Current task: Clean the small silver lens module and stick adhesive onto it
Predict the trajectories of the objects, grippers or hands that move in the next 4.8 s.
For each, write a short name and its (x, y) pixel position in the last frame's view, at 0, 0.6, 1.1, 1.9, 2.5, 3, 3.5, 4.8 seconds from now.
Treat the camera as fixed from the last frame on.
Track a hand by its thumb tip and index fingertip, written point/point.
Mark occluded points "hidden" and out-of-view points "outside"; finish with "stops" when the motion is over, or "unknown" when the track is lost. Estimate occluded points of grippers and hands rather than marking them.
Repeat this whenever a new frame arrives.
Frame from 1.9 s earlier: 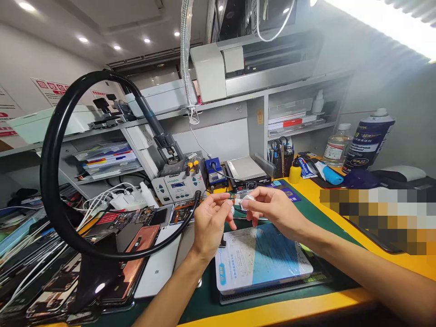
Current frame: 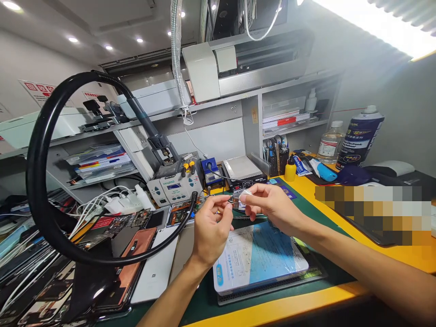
small white cleaning wipe: (245, 194) (244, 194) (243, 196) (241, 203) (240, 203) (242, 203) (241, 205) (238, 211)
right hand: (240, 199)/(246, 200) (238, 199)/(243, 204) (238, 200)/(244, 205) (242, 207)/(237, 208) (242, 207)/(237, 208) (241, 206)/(238, 209) (241, 208)/(236, 210) (243, 212)/(235, 212)

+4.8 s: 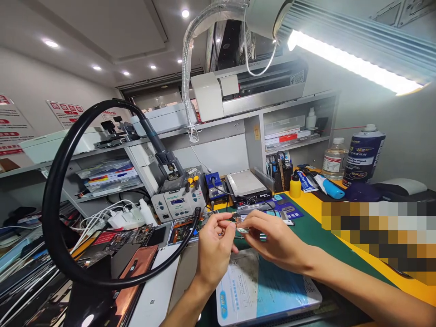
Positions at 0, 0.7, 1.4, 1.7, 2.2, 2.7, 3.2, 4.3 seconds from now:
small white cleaning wipe: (243, 231) (242, 230) (248, 223) (250, 218) (247, 215) (248, 216) (249, 213) (250, 212)
right hand: (248, 232)/(239, 232) (250, 233)/(241, 231) (249, 226)/(245, 227) (242, 222)/(245, 224) stops

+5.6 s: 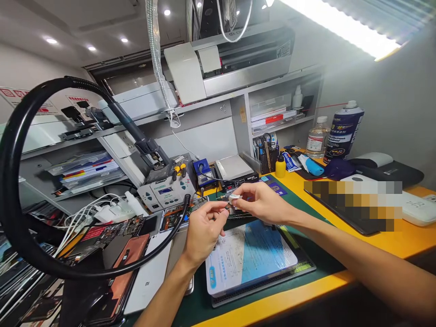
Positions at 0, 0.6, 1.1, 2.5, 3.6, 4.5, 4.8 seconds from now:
small silver lens module: (230, 205) (226, 207) (226, 206) (223, 204) (223, 202) (219, 201) (217, 199)
small white cleaning wipe: (234, 198) (231, 207) (231, 203) (229, 207) (229, 210) (230, 207) (232, 200)
left hand: (231, 211)/(229, 206) (229, 210)/(227, 205) (228, 209)/(226, 204) (225, 206)/(223, 201) (222, 204)/(219, 199) (218, 202)/(217, 199) (215, 202)/(213, 198)
right hand: (231, 202)/(231, 207) (233, 207)/(226, 208) (233, 204)/(229, 208) (231, 209)/(230, 211) (234, 211)/(230, 210) (233, 209)/(229, 208) (230, 204)/(229, 200)

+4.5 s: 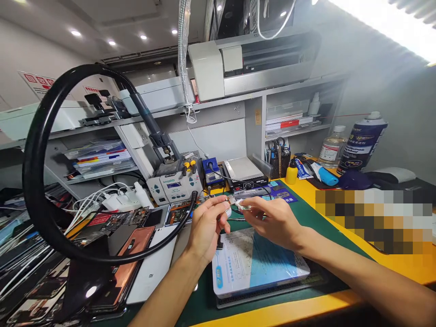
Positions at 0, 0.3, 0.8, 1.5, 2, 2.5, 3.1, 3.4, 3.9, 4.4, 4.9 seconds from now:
right hand: (245, 210)/(241, 208) (244, 204)/(242, 200) (242, 208)/(239, 202) (244, 208)/(250, 204) (237, 214)/(241, 209) (238, 209)/(243, 209) (238, 205)/(241, 220) (238, 209)/(237, 221) (238, 205)/(239, 217) (238, 204)/(241, 215) (238, 209)/(240, 220)

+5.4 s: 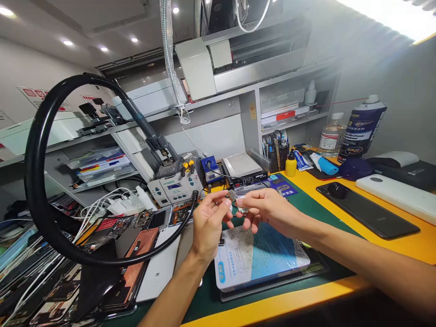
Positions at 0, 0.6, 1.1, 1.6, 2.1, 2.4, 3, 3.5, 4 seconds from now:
small silver lens module: (232, 195) (235, 201) (234, 204) (235, 208) stops
small white cleaning wipe: (240, 202) (243, 203) (243, 211) (244, 213) (245, 214) (245, 213) (242, 214) (239, 208) (240, 207)
left hand: (233, 200)/(228, 193) (232, 202)/(232, 196) (231, 204)/(234, 196) (232, 206)/(237, 200) (232, 206)/(237, 199) (232, 206)/(237, 200) (231, 204)/(231, 195) stops
right hand: (236, 202)/(240, 213) (238, 203)/(249, 211) (237, 207)/(249, 213) (238, 208)/(251, 213) (239, 207)/(250, 213) (239, 207)/(251, 213) (234, 211)/(250, 218) (233, 209)/(247, 217) (233, 208)/(247, 217)

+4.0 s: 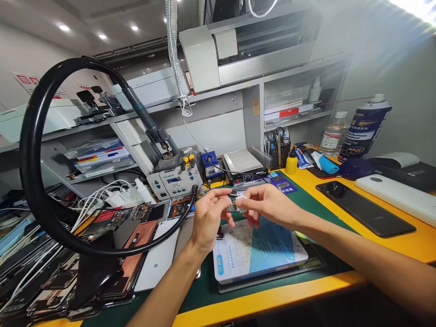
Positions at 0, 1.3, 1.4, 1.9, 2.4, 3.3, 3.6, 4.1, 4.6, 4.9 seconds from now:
small silver lens module: (232, 203) (235, 200) (235, 200) (235, 199) (235, 199) (236, 198) (235, 198) (232, 193) (234, 198) (233, 197)
right hand: (234, 202)/(247, 211) (240, 203)/(241, 207) (239, 203)/(242, 208) (238, 200)/(246, 202) (237, 202)/(247, 204) (236, 201)/(249, 205) (235, 200)/(248, 205) (234, 196)/(244, 202) stops

